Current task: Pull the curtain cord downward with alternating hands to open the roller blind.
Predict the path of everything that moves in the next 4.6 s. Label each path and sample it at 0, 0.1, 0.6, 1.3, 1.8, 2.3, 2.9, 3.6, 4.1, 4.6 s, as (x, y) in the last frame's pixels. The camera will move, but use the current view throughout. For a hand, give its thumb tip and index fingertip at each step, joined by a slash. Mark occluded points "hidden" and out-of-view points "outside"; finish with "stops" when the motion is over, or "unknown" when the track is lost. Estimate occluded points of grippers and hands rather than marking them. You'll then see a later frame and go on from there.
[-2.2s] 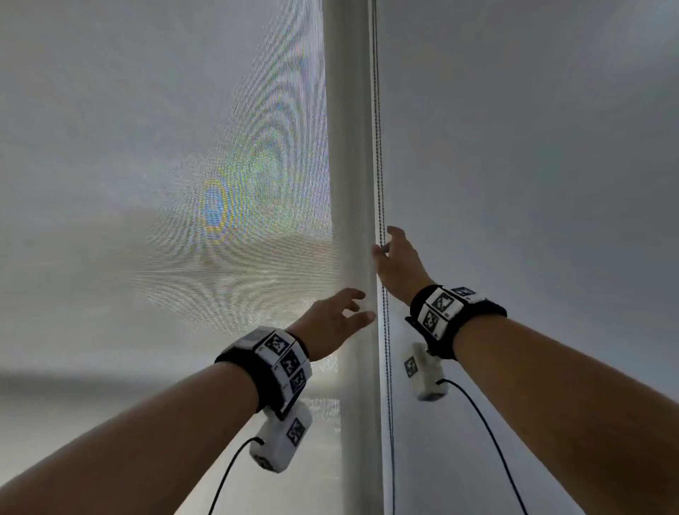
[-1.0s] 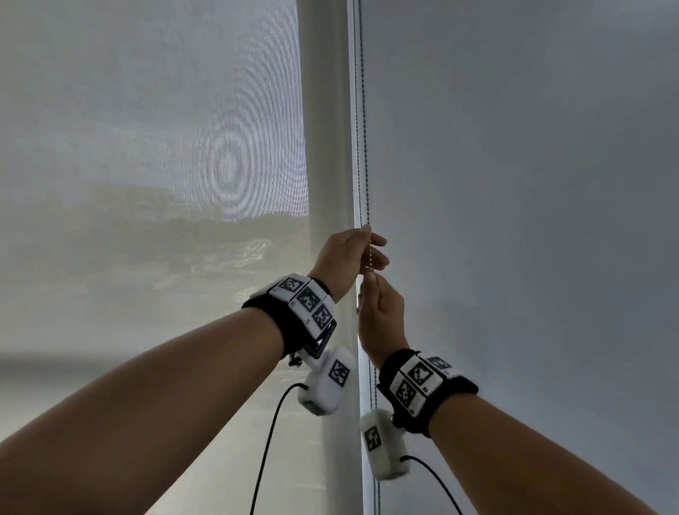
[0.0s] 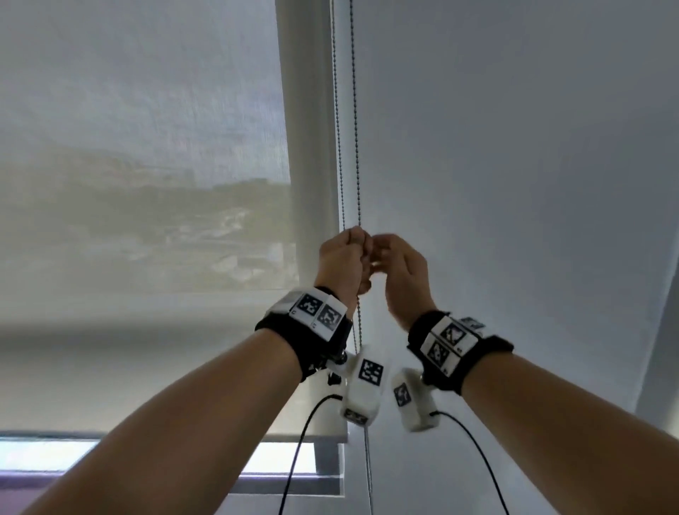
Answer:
metal bead chain cord: (359, 260) (359, 255) (360, 261) (363, 275) (363, 271) (369, 261) (373, 263) (371, 266) (358, 262) (355, 252)
gray roller blind: (170, 220) (164, 213) (159, 200) (166, 183) (167, 174) (155, 139) (154, 128) (170, 94) (172, 93) (152, 68)
left hand: (360, 247)/(368, 249) (360, 277)/(369, 276) (362, 316)/(379, 317) (357, 212)/(386, 225) (362, 252)/(369, 255) (369, 332)/(384, 324) (349, 274)/(373, 282) (368, 222)/(395, 233) (359, 263)/(369, 248) (353, 303)/(365, 287)
right hand: (387, 251)/(364, 249) (384, 208)/(361, 212) (359, 177)/(359, 208) (363, 291)/(367, 317) (366, 308)/(361, 328) (371, 150)/(341, 168) (369, 187)/(372, 219) (369, 297)/(377, 327) (380, 266)/(362, 284) (366, 137)/(335, 162)

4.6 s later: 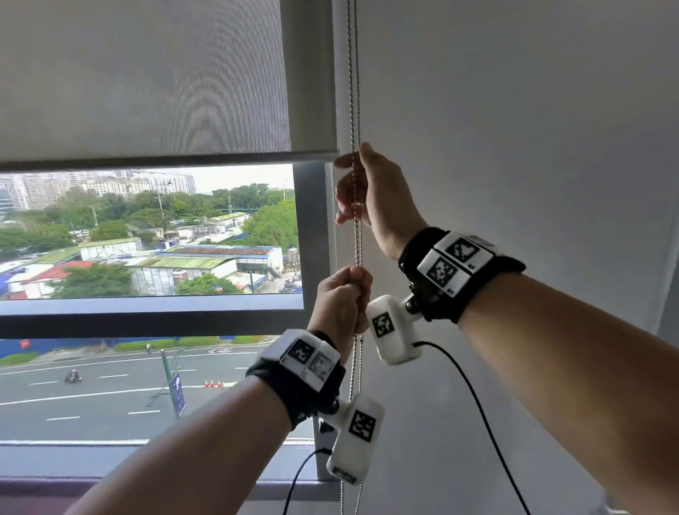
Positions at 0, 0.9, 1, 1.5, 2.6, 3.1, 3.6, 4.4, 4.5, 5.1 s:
metal bead chain cord: (358, 257) (368, 257) (370, 257) (369, 270) (362, 272) (372, 258) (376, 272) (365, 266) (366, 266) (369, 272)
gray roller blind: (167, 82) (165, 42) (166, 35) hidden hidden hidden hidden hidden hidden hidden
left hand: (355, 307)/(367, 292) (343, 263)/(368, 275) (346, 240)/(377, 246) (367, 238)/(380, 256) (364, 304)/(374, 328) (344, 283)/(373, 288) (369, 207)/(397, 219) (365, 299)/(372, 311) (364, 311)/(375, 316) (370, 298)/(384, 320)
right hand: (368, 146)/(338, 170) (368, 228)/(362, 265) (369, 246)/(359, 278) (367, 310)/(377, 340) (355, 183)/(352, 210) (370, 251)/(362, 280) (374, 293)/(381, 322) (386, 263)/(367, 262) (380, 231)/(361, 230) (370, 187)/(375, 211)

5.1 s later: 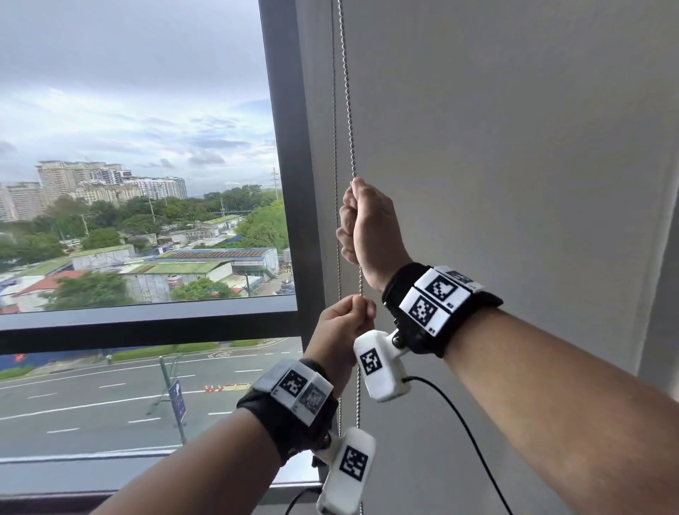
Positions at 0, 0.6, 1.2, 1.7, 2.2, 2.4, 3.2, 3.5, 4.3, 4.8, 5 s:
metal bead chain cord: (360, 271) (367, 251) (361, 260) (355, 257) (362, 273) (362, 276) (364, 254) (361, 256) (354, 255) (353, 257) (354, 247)
left hand: (362, 297)/(377, 319) (337, 239)/(368, 248) (358, 253)/(371, 242) (357, 281)/(364, 267) (365, 319)/(376, 336) (363, 312)/(386, 326) (354, 199)/(384, 211) (359, 247)/(368, 245) (355, 309)/(365, 316) (345, 305)/(372, 316) (334, 262)/(357, 274)
right hand: (357, 184)/(362, 209) (371, 236)/(372, 260) (366, 308)/(371, 334) (380, 261)/(356, 270) (359, 192)/(350, 216) (359, 195)/(363, 222) (366, 284)/(373, 312) (364, 306)/(370, 338) (355, 185)/(331, 194) (349, 199)/(351, 233) (353, 222)/(353, 257)

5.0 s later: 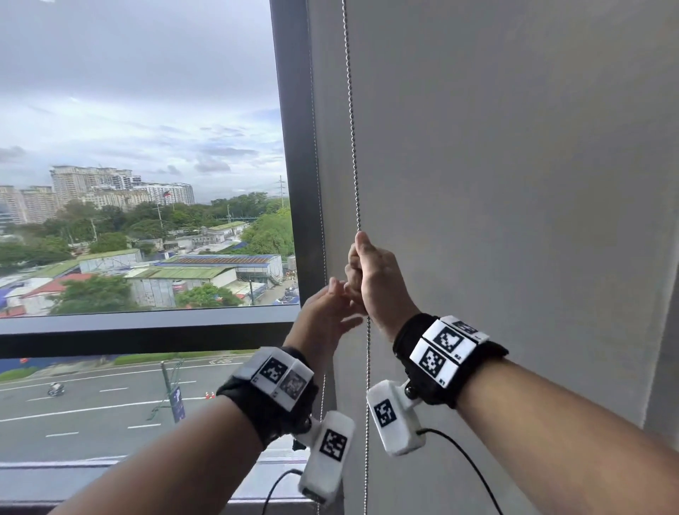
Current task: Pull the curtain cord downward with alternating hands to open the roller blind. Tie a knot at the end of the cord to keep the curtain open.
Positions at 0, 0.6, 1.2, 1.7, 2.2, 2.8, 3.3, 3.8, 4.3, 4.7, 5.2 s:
metal bead chain cord: (362, 260) (363, 252) (367, 239) (356, 214) (346, 193) (345, 197) (341, 200) (331, 205) (316, 218) (332, 212) (336, 203)
left hand: (341, 275)/(363, 288) (357, 211)/(383, 220) (359, 254)/(374, 239) (355, 223)/(374, 231) (345, 219)/(363, 223) (348, 226)/(364, 227) (341, 223)/(357, 228) (339, 231)/(339, 221) (322, 233)/(334, 252) (331, 248)/(327, 236) (322, 215)/(316, 236)
right hand: (361, 235)/(361, 271) (364, 276)/(369, 310) (365, 280)/(371, 315) (373, 262)/(375, 244) (346, 253)/(345, 243) (348, 251)/(337, 253) (340, 245)/(333, 236) (340, 281)/(334, 294) (355, 238)/(372, 240) (323, 199)/(318, 214) (328, 194)/(319, 205)

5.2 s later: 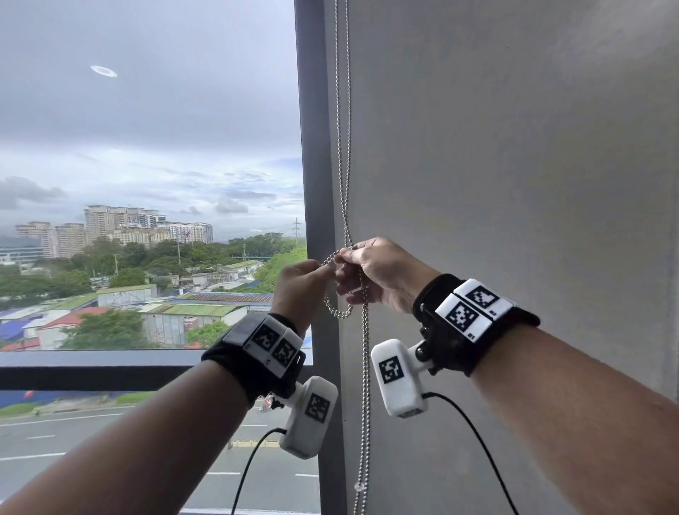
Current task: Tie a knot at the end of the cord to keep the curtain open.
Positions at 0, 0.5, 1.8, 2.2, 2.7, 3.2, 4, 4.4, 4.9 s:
metal bead chain cord: (349, 260) (365, 258) (354, 265) (361, 267) (374, 280) (353, 278) (349, 280) (367, 292) (350, 289)
left hand: (337, 269)/(331, 288) (349, 287)/(358, 289) (309, 273)/(292, 304) (306, 277)/(282, 306) (312, 318)/(302, 331) (363, 311)/(358, 321) (353, 302)/(367, 311) (373, 331)/(386, 343) (347, 394)/(350, 405)
right hand: (342, 252)/(334, 261) (356, 253)/(349, 262) (356, 297)/(364, 289) (365, 297)/(364, 288) (366, 295)/(366, 288) (361, 291)/(355, 281) (356, 262)/(351, 243) (347, 242)/(363, 263) (353, 240)/(359, 252)

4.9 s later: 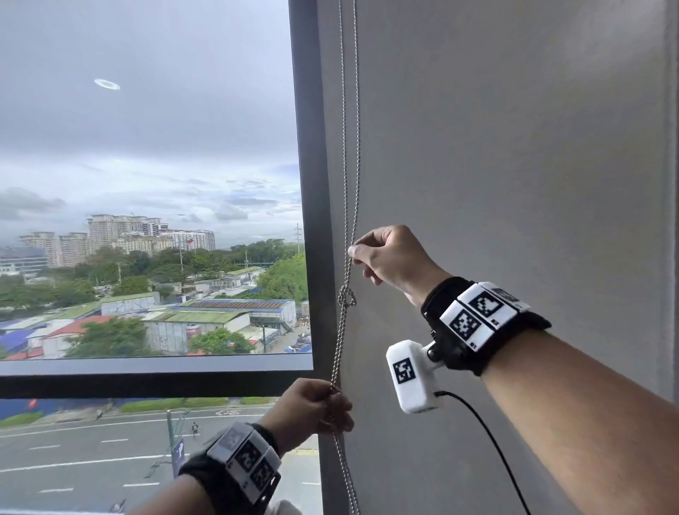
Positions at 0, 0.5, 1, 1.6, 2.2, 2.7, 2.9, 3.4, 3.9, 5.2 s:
metal bead chain cord: (346, 294) (340, 298) (336, 279) (343, 289) (345, 282) (347, 282) (350, 291) (349, 284) (366, 289) (350, 307)
left hand: (345, 397)/(348, 408) (360, 390)/(367, 409) (340, 210)/(356, 226) (337, 286)/(356, 274) (362, 278)/(339, 255) (323, 319)/(314, 324) (342, 332)/(332, 332) (327, 287)/(337, 295) (310, 284)/(318, 302) (340, 302)/(341, 313)
right hand: (349, 248)/(355, 258) (333, 255)/(335, 269) (343, 257)/(342, 270) (373, 276)/(372, 285) (349, 255)/(340, 259) (355, 282)/(361, 277) (355, 291)/(357, 283) (353, 296)/(355, 294) (365, 297)/(365, 293) (342, 314)/(347, 309)

